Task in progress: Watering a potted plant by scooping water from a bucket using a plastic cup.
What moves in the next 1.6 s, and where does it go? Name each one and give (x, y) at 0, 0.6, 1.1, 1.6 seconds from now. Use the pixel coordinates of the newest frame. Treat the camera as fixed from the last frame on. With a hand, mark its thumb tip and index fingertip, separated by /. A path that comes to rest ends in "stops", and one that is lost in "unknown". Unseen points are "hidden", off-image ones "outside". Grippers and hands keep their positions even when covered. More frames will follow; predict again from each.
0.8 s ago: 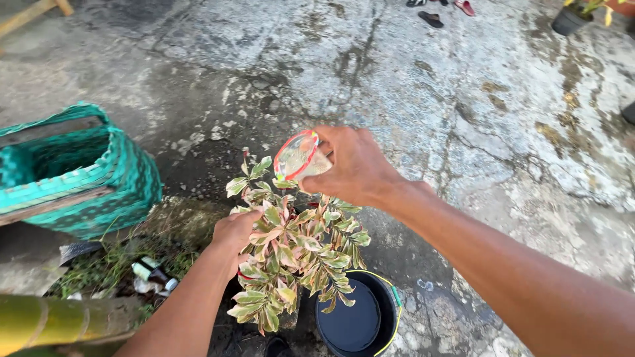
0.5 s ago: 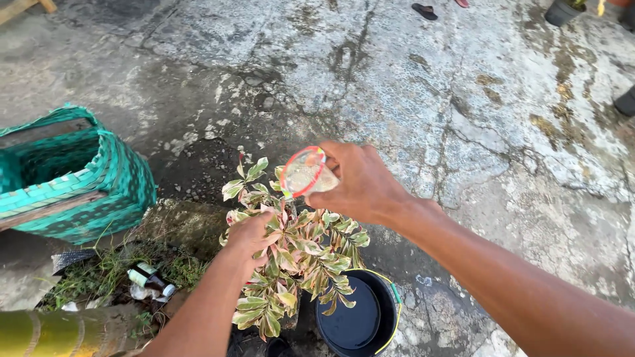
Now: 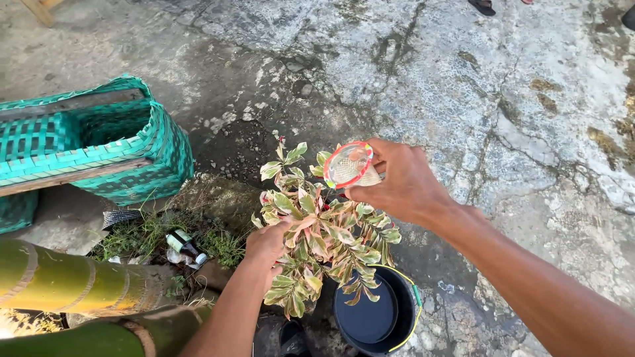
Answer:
clear plastic cup with red rim: (354, 167) (367, 180) (380, 149) (353, 159)
left hand: (288, 220)/(282, 228) (289, 198)/(290, 197) (288, 212)/(287, 215) (278, 203)/(278, 204)
right hand: (349, 193)/(353, 161) (367, 207)/(370, 175) (378, 174)/(388, 144) (353, 190)/(361, 154)

